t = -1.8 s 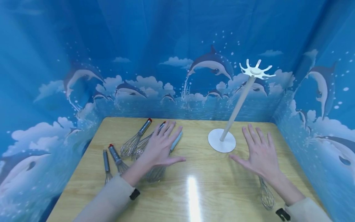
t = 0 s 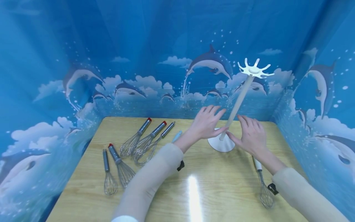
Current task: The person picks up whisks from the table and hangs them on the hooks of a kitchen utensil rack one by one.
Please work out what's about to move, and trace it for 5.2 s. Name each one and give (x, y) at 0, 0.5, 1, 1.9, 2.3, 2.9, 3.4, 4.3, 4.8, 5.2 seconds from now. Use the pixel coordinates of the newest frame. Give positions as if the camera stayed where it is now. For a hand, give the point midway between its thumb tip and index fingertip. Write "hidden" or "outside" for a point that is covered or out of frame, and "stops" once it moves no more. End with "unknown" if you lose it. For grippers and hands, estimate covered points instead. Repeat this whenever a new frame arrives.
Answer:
white utensil rack: (237, 108) (237, 108) (237, 108) (236, 108) (237, 108) (230, 108) (227, 109) (220, 113) (216, 115) (214, 117)
left hand: (227, 118) (232, 116) (232, 114) (233, 114) (232, 113) (226, 113) (222, 115) (216, 119) (211, 122) (210, 125)
right hand: (233, 124) (232, 123) (232, 122) (230, 124) (229, 124) (224, 125) (220, 126) (214, 130) (211, 133) (209, 135)

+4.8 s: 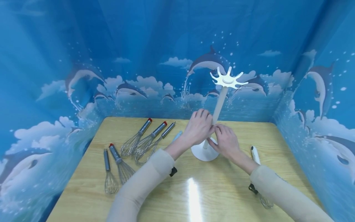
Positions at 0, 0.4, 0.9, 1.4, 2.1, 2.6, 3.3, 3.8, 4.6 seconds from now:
white utensil rack: (216, 115) (214, 117) (212, 119) (209, 122) stops
left hand: (212, 123) (210, 125) (207, 130) (204, 133) stops
right hand: (211, 133) (209, 135) (205, 138) (203, 142) (210, 142) (219, 141) (235, 144) (246, 144) (253, 146)

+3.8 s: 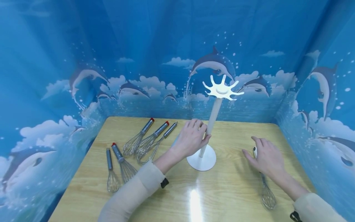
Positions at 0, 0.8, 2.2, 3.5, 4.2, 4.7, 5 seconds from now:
white-handled whisk: (263, 178) (263, 178) (263, 176) (267, 175) (263, 171) (261, 165) (261, 161)
right hand: (249, 144) (255, 147) (260, 153) (259, 151) (255, 146) (253, 140) (251, 138)

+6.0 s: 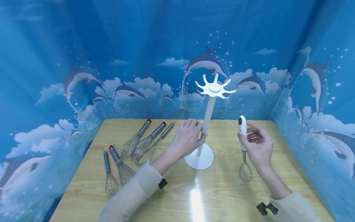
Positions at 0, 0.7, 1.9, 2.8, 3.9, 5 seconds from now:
white-handled whisk: (244, 149) (241, 143) (241, 129) (240, 125) (239, 121) (231, 121)
right hand: (243, 129) (243, 124) (242, 110) (239, 106) (237, 102) (229, 102)

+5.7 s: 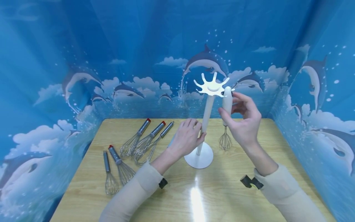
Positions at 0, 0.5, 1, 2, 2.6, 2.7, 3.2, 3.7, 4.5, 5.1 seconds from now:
left hand: (203, 132) (203, 132) (203, 132) (202, 131) (202, 131) (202, 131) (202, 132) (193, 129) (179, 129) (174, 133)
right hand: (226, 101) (225, 102) (230, 98) (240, 87) (234, 89) stops

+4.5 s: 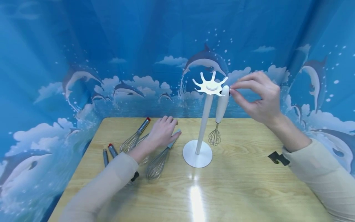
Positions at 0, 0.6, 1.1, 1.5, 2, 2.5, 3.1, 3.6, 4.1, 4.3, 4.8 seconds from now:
light blue-handled whisk: (166, 153) (166, 153) (166, 153) (166, 153) (165, 153) (166, 152) (166, 151) (168, 150) (167, 145) (167, 144) (168, 142)
left hand: (178, 128) (173, 132) (173, 137) (172, 139) (172, 141) (171, 142) (172, 142) (173, 138) (173, 133) (172, 131) (174, 130)

